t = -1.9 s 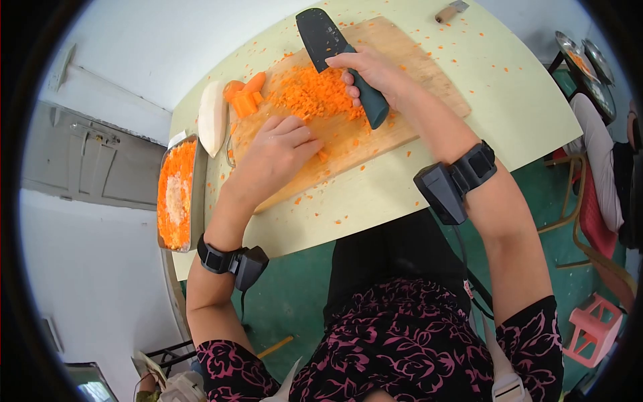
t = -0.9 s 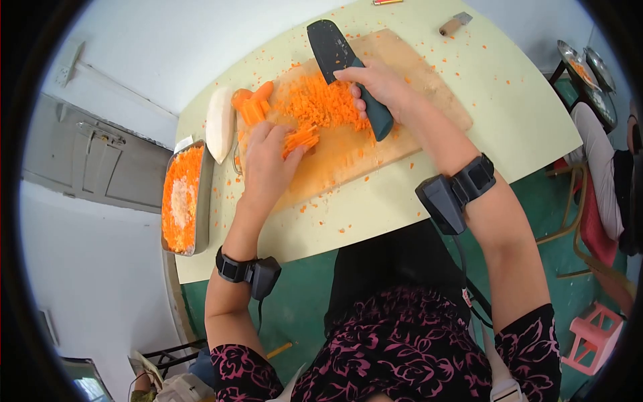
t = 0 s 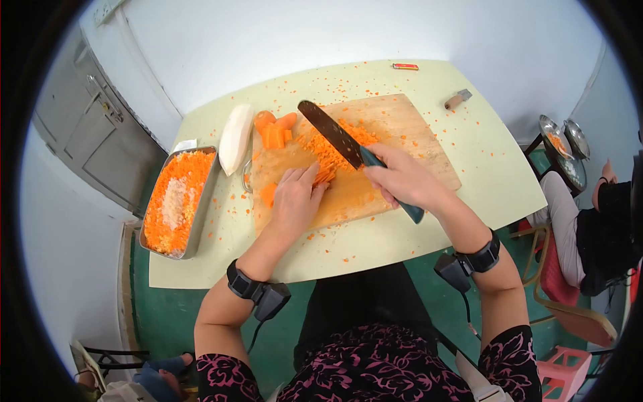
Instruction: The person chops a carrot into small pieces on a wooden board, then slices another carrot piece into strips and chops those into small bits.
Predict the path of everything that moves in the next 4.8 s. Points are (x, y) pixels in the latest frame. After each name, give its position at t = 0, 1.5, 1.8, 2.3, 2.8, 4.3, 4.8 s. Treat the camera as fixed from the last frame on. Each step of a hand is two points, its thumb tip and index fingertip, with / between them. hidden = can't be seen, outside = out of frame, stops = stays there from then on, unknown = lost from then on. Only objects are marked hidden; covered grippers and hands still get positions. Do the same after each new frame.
black kitchen knife: (357, 154) (362, 181) (361, 184) (362, 171) (362, 178) (361, 178) (365, 173)
right hand: (370, 171)/(370, 172) (380, 198)/(377, 178) (391, 212)/(392, 188) (406, 203)/(387, 166) (404, 205)/(383, 173) (401, 204)/(383, 176) (401, 197)/(388, 170)

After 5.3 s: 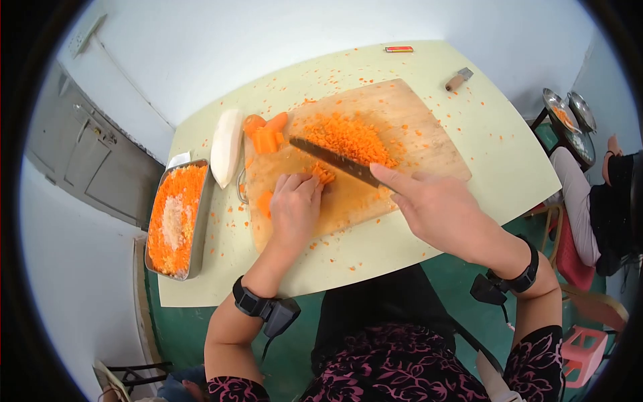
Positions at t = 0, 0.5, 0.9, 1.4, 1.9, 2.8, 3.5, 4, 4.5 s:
black kitchen knife: (360, 172) (354, 167) (351, 171) (352, 171) (349, 183) (343, 178) stops
right hand: (408, 200)/(384, 167) (407, 206)/(381, 161) (405, 209)/(377, 167) (402, 209)/(377, 164) (398, 212)/(370, 174) (391, 208)/(367, 172) (386, 207)/(365, 172) stops

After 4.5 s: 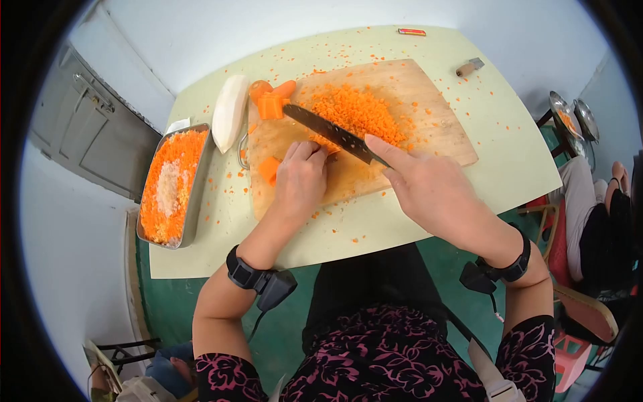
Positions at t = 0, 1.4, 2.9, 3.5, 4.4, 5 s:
left hand: (321, 158)/(325, 152) (320, 158)/(323, 154) (320, 157)/(320, 154) (321, 158)/(321, 154) (312, 157)/(309, 151) (318, 158)/(316, 157)
right hand: (395, 176)/(374, 141) (404, 166)/(382, 132) (384, 180)/(367, 146) (383, 176)/(368, 142) (401, 178)/(387, 143) (399, 185)/(375, 146)

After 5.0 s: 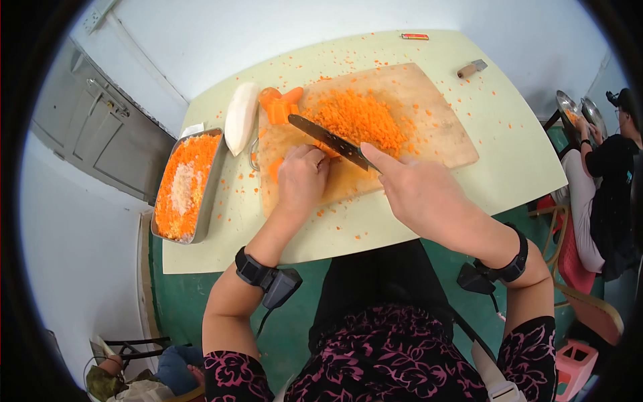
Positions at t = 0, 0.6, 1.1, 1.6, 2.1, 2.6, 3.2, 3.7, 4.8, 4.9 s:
black kitchen knife: (353, 153) (347, 148) (344, 151) (342, 151) (339, 145) (340, 142) (335, 142) (333, 144) (343, 141) (341, 135)
right hand: (395, 182)/(373, 145) (393, 176)/(366, 139) (388, 179)/(363, 145) (380, 177)/(362, 149) (378, 173)/(360, 140) (376, 168)/(359, 139) (381, 173)/(359, 134) (369, 168)/(354, 137) (378, 164)/(361, 135) (379, 161)/(360, 132)

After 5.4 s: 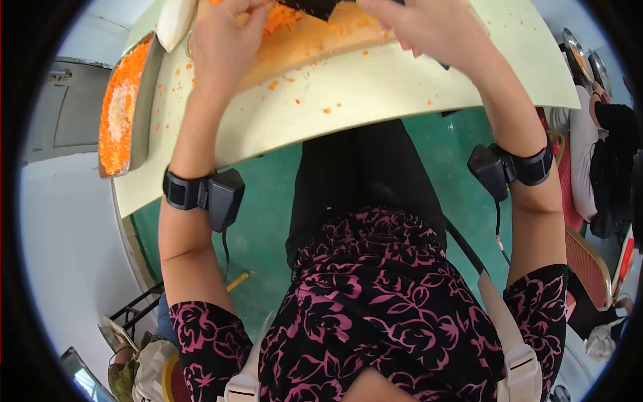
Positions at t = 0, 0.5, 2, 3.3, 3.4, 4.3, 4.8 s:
black kitchen knife: (337, 3) (432, 56) outside outside outside (279, 0) (273, 1)
left hand: (262, 6)/(254, 3) (312, 215)/(314, 209) (266, 13)/(265, 7) (266, 30)/(268, 31) stops
right hand: outside (381, 9)/outside (382, 22)/outside (342, 12)/outside (341, 21)/outside (330, 20)/outside (323, 23)/outside

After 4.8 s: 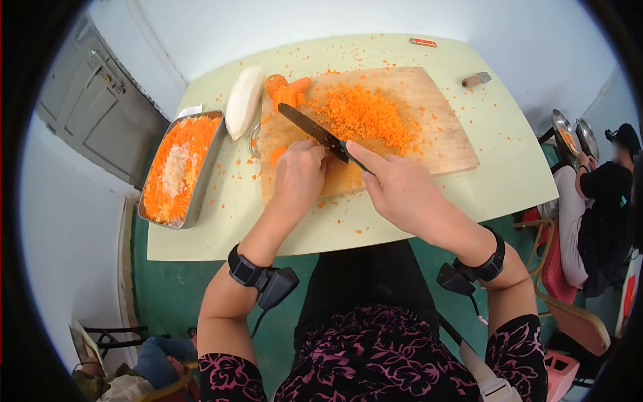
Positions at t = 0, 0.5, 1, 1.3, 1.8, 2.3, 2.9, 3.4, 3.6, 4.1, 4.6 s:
black kitchen knife: (339, 149) (347, 143) (343, 136) (351, 138) (356, 127) (351, 135) (345, 141) (340, 134) (342, 134) (341, 140) (339, 143)
left hand: (321, 159)/(321, 159) (321, 158)/(321, 161) (324, 159)/(323, 156) (322, 159)/(324, 159) (321, 160)/(329, 151) (326, 157)/(329, 149) (324, 156)/(326, 151) stops
right hand: (368, 174)/(357, 144) (377, 170)/(365, 140) (373, 168)/(360, 139) (378, 164)/(369, 135) (386, 158)/(375, 128) (379, 163)/(370, 134) (373, 166)/(363, 138) (369, 167)/(359, 138) (370, 163)/(359, 133) (369, 163)/(358, 135) (368, 166)/(355, 138)

